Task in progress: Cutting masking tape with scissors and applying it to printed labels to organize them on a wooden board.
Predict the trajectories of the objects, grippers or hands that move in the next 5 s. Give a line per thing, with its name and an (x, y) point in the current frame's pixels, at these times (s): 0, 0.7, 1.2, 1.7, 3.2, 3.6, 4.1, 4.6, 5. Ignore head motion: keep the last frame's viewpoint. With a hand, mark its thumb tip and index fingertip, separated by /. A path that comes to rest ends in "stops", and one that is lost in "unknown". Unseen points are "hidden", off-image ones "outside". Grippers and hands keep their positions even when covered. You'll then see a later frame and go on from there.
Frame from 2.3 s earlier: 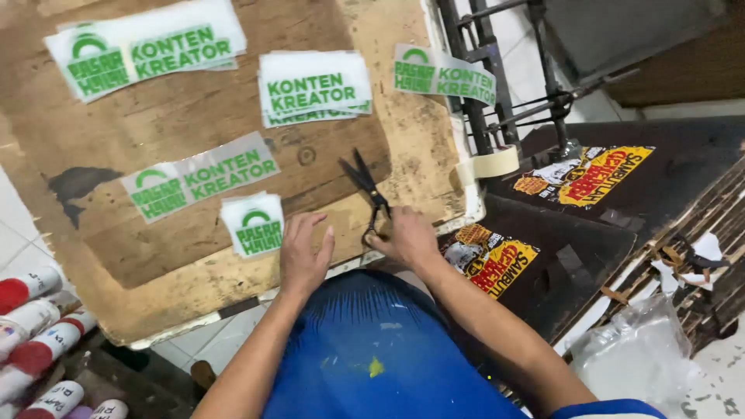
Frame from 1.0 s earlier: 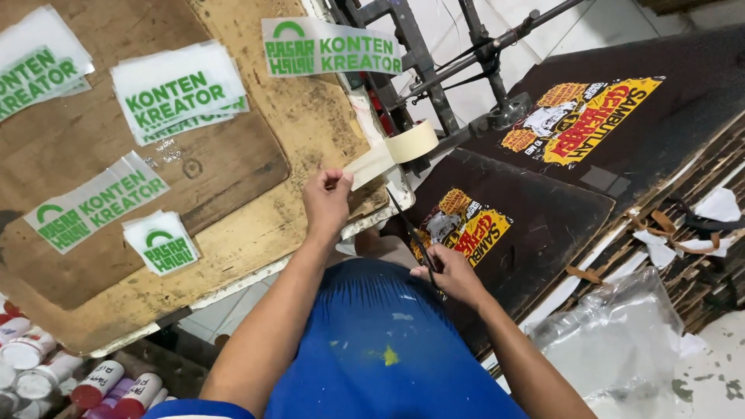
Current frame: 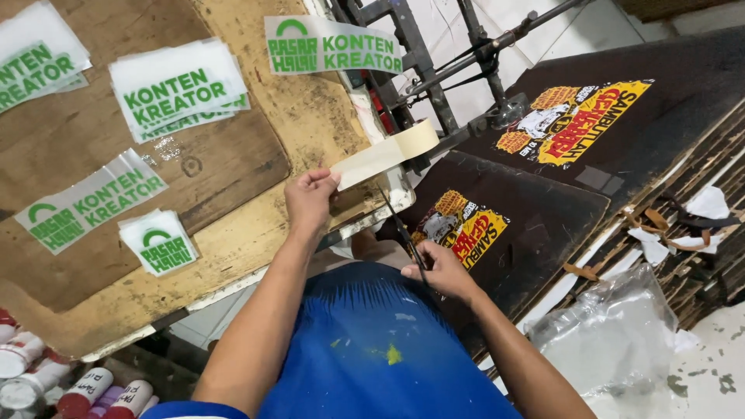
black scissors: (407, 240) (363, 221) (361, 217) (362, 216) (333, 203) (327, 210) (267, 171) stops
one-piece Pasar Halal Konten Kreator label: (333, 48) (333, 48) (333, 48) (333, 48) (333, 48) (333, 48) (311, 45) (284, 7) (254, 8)
small masking tape piece: hidden hidden hidden hidden (140, 219) (149, 207) (118, 214) (123, 233) (104, 236)
left hand: (338, 175)/(330, 172) (338, 182)/(334, 178) (337, 184)/(335, 177) (338, 184)/(335, 178) (133, 223)/(137, 218) (142, 211)/(147, 208) (114, 219)/(120, 216) (117, 237)/(121, 234) (102, 256)/(102, 239)
right hand: (403, 272)/(418, 262) (362, 237)/(370, 257) (359, 235)/(367, 256) (359, 233)/(369, 250) (335, 236)/(345, 209) (313, 248)/(342, 219) (288, 102)/(281, 37) (263, 38)/(269, 6) (104, 177)/(84, 162)

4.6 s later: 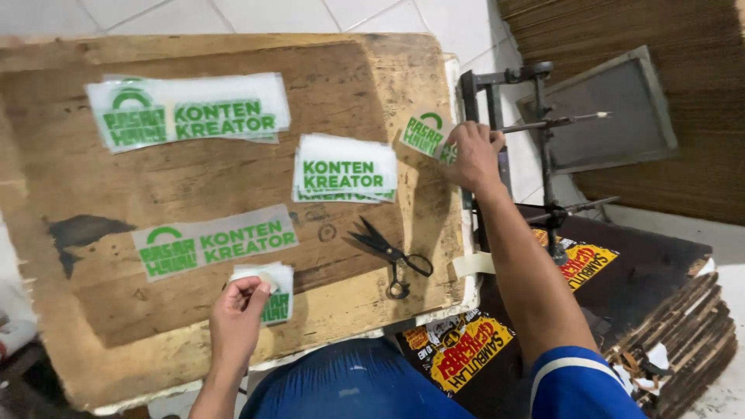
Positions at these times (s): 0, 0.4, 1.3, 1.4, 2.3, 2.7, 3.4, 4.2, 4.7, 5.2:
one-piece Pasar Halal Konten Kreator label: (445, 142) (426, 136) stops
two-part Pasar Halal Konten Kreator label: (215, 242) (215, 242) (215, 242) (215, 242) (214, 237) (212, 235) (218, 234) (221, 232) (173, 119) (196, 121)
small masking tape piece: (269, 283) (253, 277) (212, 285) (212, 262) (202, 246) (198, 245) (204, 241) (204, 242) (152, 130) (172, 123)
left hand: (265, 286)/(263, 283) (235, 300)/(242, 283) (162, 310)/(167, 283) (152, 307)/(150, 285) (182, 283)/(165, 262) (193, 287)/(182, 259) (195, 285)/(185, 254) (133, 275)/(113, 251) (119, 286)/(79, 270) (132, 284)/(97, 265)
right hand: (435, 162)/(451, 145) (303, 235)/(289, 217) (207, 280)/(207, 282) (210, 254)/(207, 252) (187, 234)/(197, 239) (184, 236)/(194, 243) (189, 243)/(197, 212) (251, 245)/(245, 214) (210, 134)/(205, 94) (293, 133)/(292, 111)

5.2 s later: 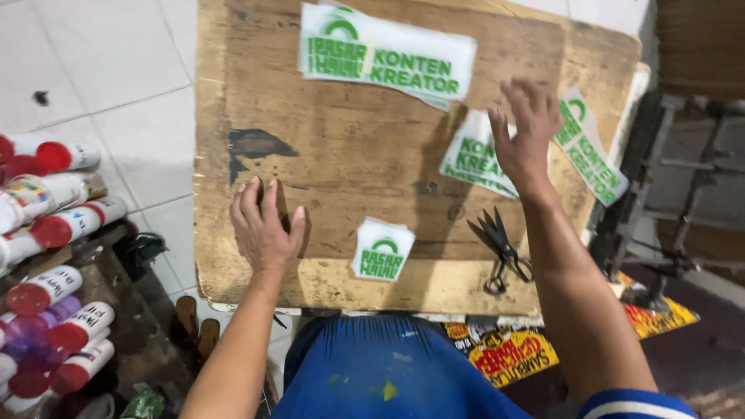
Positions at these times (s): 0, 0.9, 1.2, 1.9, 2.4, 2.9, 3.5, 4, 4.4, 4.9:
Pasar Halal logo label: (383, 250) (385, 251) (386, 248) (303, 174) stops
Konten Kreator text label: (480, 151) (503, 155) (496, 183) (384, 173) stops
left hand: (299, 208)/(272, 182) (378, 261)/(379, 238) (377, 265)/(379, 243) (305, 188)/(297, 159) (326, 230)/(323, 195) stops
right hand: (492, 108)/(499, 86) (526, 183)/(531, 172) (523, 211)/(525, 200) (404, 194)/(414, 168) (371, 227)/(374, 190) stops

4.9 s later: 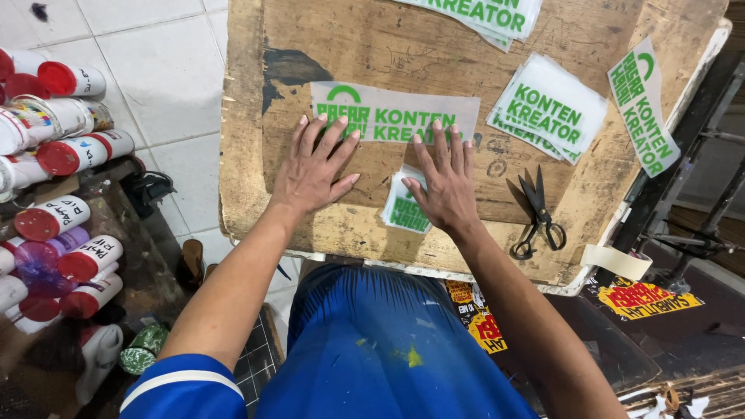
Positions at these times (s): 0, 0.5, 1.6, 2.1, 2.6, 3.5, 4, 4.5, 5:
black scissors: (540, 215) (540, 215) (540, 215) (540, 215) (540, 215) (613, 340) (618, 331) (632, 315) (638, 313)
masking tape roll: (634, 264) (634, 264) (634, 264) (634, 264) (634, 264) (641, 272) (653, 274) (643, 269) (643, 269)
left hand: (358, 174)/(359, 132) (358, 174)/(360, 132) (357, 173)/(359, 133) (359, 164)/(356, 129) (426, 242)/(427, 220) (602, 270)/(597, 270) (606, 275)/(595, 267) (596, 263)/(588, 260) (597, 264)/(590, 262)
right hand: (404, 178)/(415, 137) (404, 177)/(416, 136) (404, 176)/(414, 137) (409, 167)/(421, 136) (538, 264)/(558, 250) (588, 359)/(585, 355) (602, 337)/(583, 346) (613, 323)/(593, 334) (615, 319)/(596, 331)

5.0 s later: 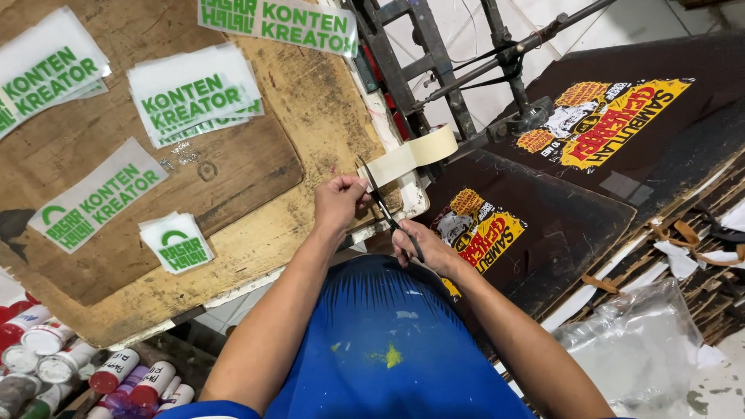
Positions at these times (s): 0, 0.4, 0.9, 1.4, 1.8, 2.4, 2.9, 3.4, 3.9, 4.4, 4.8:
black scissors: (388, 214) (388, 213) (382, 222) (321, 233) (253, 201) (186, 225) stops
small masking tape piece: hidden hidden (346, 188) (216, 242) (125, 275) (69, 269) (39, 223) (36, 226) (47, 223) (52, 221) (55, 218)
left hand: (364, 181)/(362, 182) (365, 183)/(364, 185) (345, 191)/(344, 190) (206, 254)/(211, 244) (118, 286)/(127, 275) (66, 287)/(79, 279) (45, 264)/(36, 256) (68, 248)/(29, 239) (71, 251)/(40, 239) (83, 249)/(57, 227) (89, 249)/(59, 226)
right hand: (389, 230)/(396, 250) (389, 231)/(398, 248) (373, 243)/(395, 240) (322, 273)/(336, 258) (253, 241)/(267, 232) (86, 262)/(79, 263) (28, 214)/(46, 212) (27, 214)/(39, 215) (40, 212)/(48, 211) (42, 212)/(50, 211) (56, 213)/(47, 209)

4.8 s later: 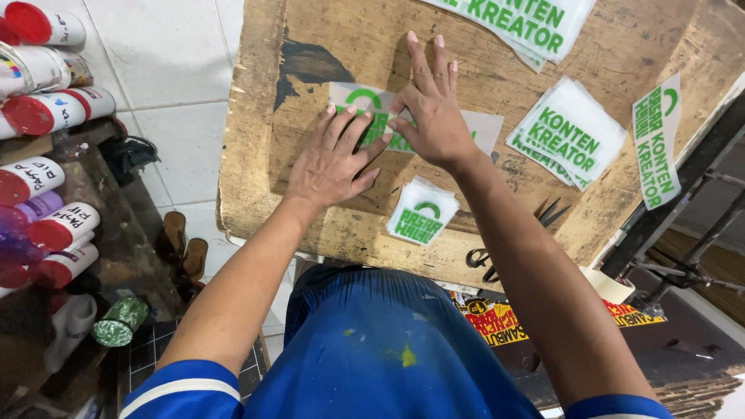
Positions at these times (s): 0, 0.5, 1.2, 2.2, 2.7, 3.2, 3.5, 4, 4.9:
black scissors: (503, 250) (503, 250) (503, 250) (503, 250) (503, 250) (503, 250) (515, 261) (526, 256) (521, 250)
Pasar Halal logo label: (360, 113) (360, 113) (358, 114) (357, 119) (398, 11) outside outside stops
Konten Kreator text label: (446, 130) (447, 132) (446, 132) (440, 135) (494, 41) outside (531, 9) stops
small masking tape piece: (390, 125) (391, 121) (390, 125) (389, 128) (438, 27) outside outside stops
left hand: (377, 171)/(388, 135) (375, 170)/(387, 134) (378, 171)/(388, 136) (351, 167)/(340, 121) (347, 158)/(318, 111) (353, 154)/(328, 112) (356, 167)/(348, 128) (423, 229)/(430, 201) (425, 229)/(441, 218)
right hand: (393, 118)/(404, 116) (392, 99)/(411, 83) (416, 133)/(396, 111) (419, 155)/(436, 111) (475, 54)/(500, 6) (514, 29)/outside (518, 214)/(546, 185) (539, 218)/(561, 201) (562, 155)/(591, 137)

